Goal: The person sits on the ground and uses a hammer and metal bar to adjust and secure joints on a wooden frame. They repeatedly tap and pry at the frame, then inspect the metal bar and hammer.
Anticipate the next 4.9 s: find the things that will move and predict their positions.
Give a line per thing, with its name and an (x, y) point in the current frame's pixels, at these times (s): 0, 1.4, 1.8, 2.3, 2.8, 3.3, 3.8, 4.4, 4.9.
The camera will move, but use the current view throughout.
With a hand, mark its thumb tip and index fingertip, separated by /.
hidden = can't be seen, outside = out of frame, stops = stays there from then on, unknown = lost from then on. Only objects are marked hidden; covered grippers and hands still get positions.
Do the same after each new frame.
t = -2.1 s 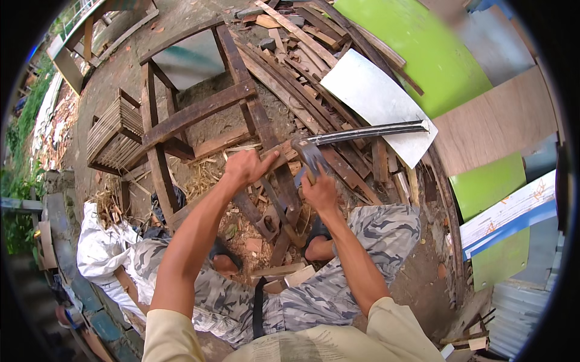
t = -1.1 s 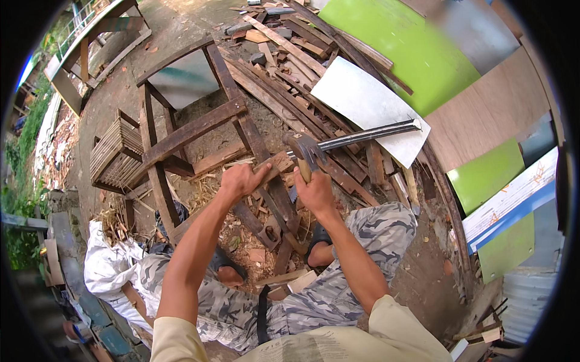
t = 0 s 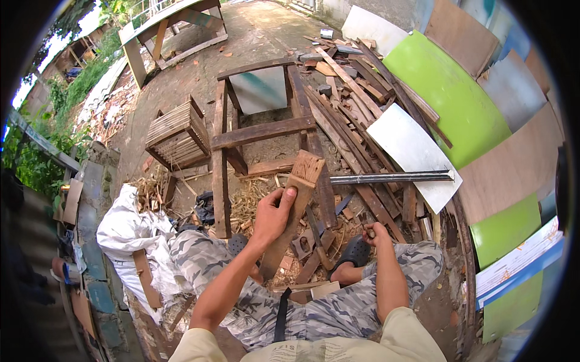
wooden plank with white-painted edge: (290, 215) (282, 204) (277, 201) (276, 200) (275, 201) (276, 190) stops
claw hammer with wooden handle: (368, 228) (370, 240) (370, 233) (346, 198) (346, 196) (358, 194) (352, 187) (347, 185) (346, 191)
left hand: (292, 188)/(291, 200) (325, 183)/(304, 198) (319, 183)/(295, 198) (321, 182)/(298, 196) (319, 183)/(294, 196) (317, 172)/(293, 188) (319, 174)/(293, 187) stops
right hand: (368, 226)/(366, 227) (369, 248)/(370, 246) (364, 238)/(365, 243) (343, 210)/(349, 211) (343, 211)/(348, 206) (351, 207)/(354, 203) (346, 196)/(350, 190) (343, 197)/(349, 198) (342, 206)/(347, 202)

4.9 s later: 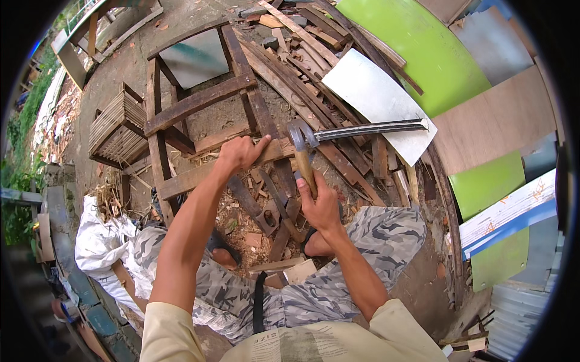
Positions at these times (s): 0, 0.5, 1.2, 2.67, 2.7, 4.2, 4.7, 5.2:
wooden plank with white-painted edge: (225, 167) (225, 168) (262, 195) (232, 230) (231, 230) (208, 198) (221, 198) (227, 195)
claw hammer with wooden handle: (304, 161) (305, 167) (349, 196) hidden hidden hidden (350, 200) (350, 200)
left hand: (270, 137)/(244, 156) (272, 137)/(247, 154) (256, 147)/(264, 175) (210, 202)/(246, 200) (211, 204)/(245, 202) (247, 183)/(250, 174) (255, 180)/(255, 168) (262, 180)/(262, 172)
right hand: (300, 181)/(306, 173) (303, 185)/(310, 179) (347, 187)/(345, 190) (229, 218)/(241, 183) (229, 218)/(241, 183) (341, 172)/(335, 176) (296, 177)/(302, 171) (298, 178)/(297, 173)

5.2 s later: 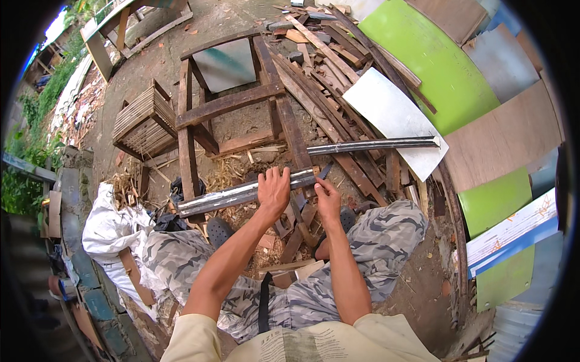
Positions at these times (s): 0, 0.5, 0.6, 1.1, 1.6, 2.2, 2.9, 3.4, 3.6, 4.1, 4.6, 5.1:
wooden plank with white-painted edge: (248, 193) (253, 193) (252, 193) (254, 206) (255, 209) (257, 209) (257, 206) (222, 198) (199, 212) (209, 219) (225, 209) (226, 210)
left hand: (283, 182)/(284, 174) (297, 199)/(291, 175) (297, 196)/(291, 173) (300, 198)/(291, 179) (296, 203)/(294, 184) (299, 206)/(294, 186) (299, 201)/(288, 179) (196, 163)/(196, 160) (138, 186)/(154, 185) (143, 199)/(162, 200) (167, 187)/(177, 186) (167, 188)/(175, 186)
right hand: (317, 183)/(316, 179) (320, 180)/(319, 178) (320, 180)/(320, 177) (319, 182)/(319, 178) (320, 187)/(320, 185) (320, 189)/(321, 189) (324, 186)/(323, 187) (271, 242)/(277, 228) (289, 225)/(283, 221) (265, 239)/(270, 213) (301, 210)/(300, 203) (312, 235)/(306, 194)

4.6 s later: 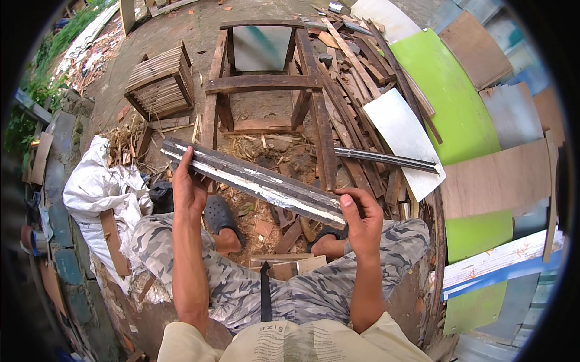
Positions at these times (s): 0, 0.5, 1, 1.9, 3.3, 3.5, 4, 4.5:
wooden plank with white-painted edge: (256, 183) (262, 184) (305, 178) (276, 171) (274, 174) (266, 174) stops
left hand: (188, 148)/(197, 149) (187, 149)/(196, 149) (240, 161)/(249, 166) (226, 173)/(226, 172) (208, 166)/(197, 169) (193, 174)/(190, 176) (195, 176)/(191, 178) (189, 174)/(194, 179)
right hand: (342, 198)/(337, 191) (363, 219)/(351, 183) (374, 200)/(391, 171) (346, 166)/(347, 156) (343, 173)/(338, 172) stops

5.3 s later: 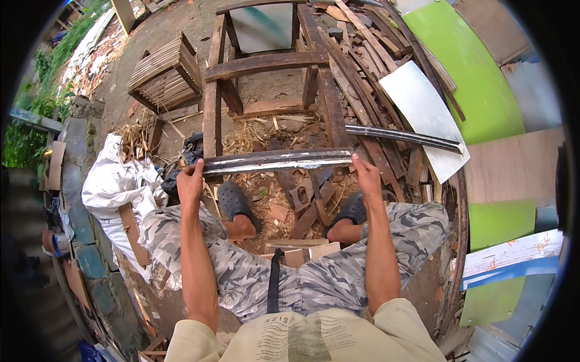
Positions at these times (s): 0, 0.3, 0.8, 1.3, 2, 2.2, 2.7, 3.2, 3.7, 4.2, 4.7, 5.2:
wooden plank with white-painted edge: (276, 161) (289, 153) (306, 177) (292, 181) (284, 152) (282, 152) (278, 155) (279, 156) (278, 156) (278, 159) (275, 159) (277, 154)
hand saw with wooden handle: (310, 186) (310, 186) (310, 186) (310, 186) (310, 186) (310, 186) (310, 186) (310, 186) (313, 183) (311, 183) (332, 182) (401, 183)
dark machete with wooden handle: (316, 192) (316, 192) (316, 192) (316, 192) (316, 192) (316, 192) (316, 188) (343, 173) (351, 184) stops
left hand: (201, 160)/(199, 169) (194, 154)/(198, 159) (213, 169)/(219, 198) (201, 177)/(212, 205) (216, 145)/(193, 161) (215, 146)/(188, 148) (304, 161)/(286, 136) (308, 161)/(281, 148) (308, 163)/(280, 150) (302, 171)/(284, 146) (305, 171)/(295, 145) (309, 165)/(291, 140)
right hand: (353, 156)/(351, 158) (383, 151)/(378, 141) (402, 148)/(387, 163) (368, 148)/(366, 174) (348, 143)/(348, 158) (357, 144)/(349, 160) (312, 209)/(326, 203) (325, 202)/(336, 200) (303, 206)/(310, 193) (291, 204)/(299, 185) (314, 188)/(328, 180) (392, 216)/(401, 202)

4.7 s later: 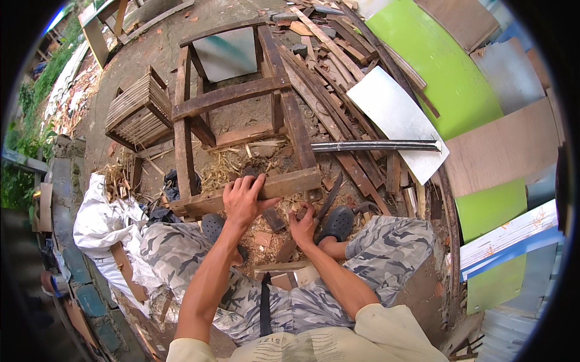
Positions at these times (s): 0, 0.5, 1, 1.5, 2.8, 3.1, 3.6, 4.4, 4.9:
hand saw with wooden handle: (305, 206) (365, 204) (326, 217) (336, 214) (323, 212) (315, 193) (309, 185) (317, 207) (319, 206)
left hand: (277, 199)/(264, 175) (281, 193)/(261, 170) (293, 158)/(279, 167) (291, 164)/(272, 177) (290, 162)/(276, 179) stops
right hand: (291, 212)/(304, 201) (368, 231)/(377, 215) (327, 257)/(339, 234) (320, 264)/(332, 239) (327, 273)/(338, 250) (323, 249)/(331, 227) (316, 234)/(325, 211) (331, 274)/(340, 251) (329, 271)/(337, 249)

